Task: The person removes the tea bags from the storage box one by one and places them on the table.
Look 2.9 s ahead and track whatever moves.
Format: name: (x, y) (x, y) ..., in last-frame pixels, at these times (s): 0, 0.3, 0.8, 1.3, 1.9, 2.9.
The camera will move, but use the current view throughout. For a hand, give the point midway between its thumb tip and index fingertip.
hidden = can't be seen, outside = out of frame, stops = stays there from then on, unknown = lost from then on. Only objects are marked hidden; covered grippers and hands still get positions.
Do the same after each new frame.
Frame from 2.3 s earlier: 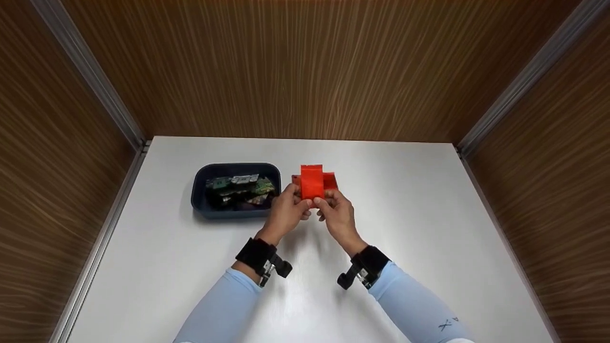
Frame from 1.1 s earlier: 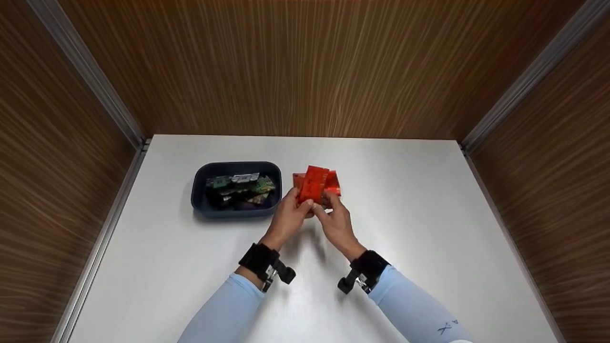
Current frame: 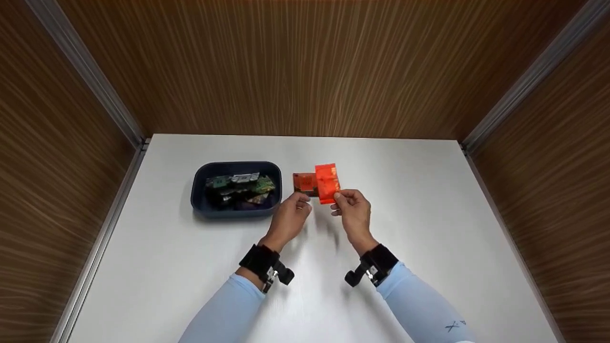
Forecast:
red foil tea packet: (328, 183) (349, 177) (352, 183) stops
left hand: (316, 203) (315, 219) (309, 233) stops
right hand: (341, 191) (361, 184) (366, 188) stops

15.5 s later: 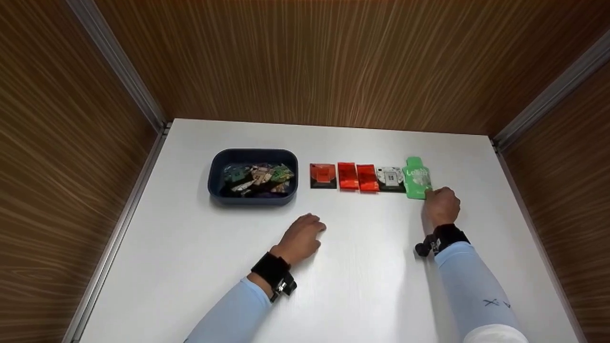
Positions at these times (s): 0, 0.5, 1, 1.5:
right hand: (435, 192) (437, 192) (411, 188) unknown

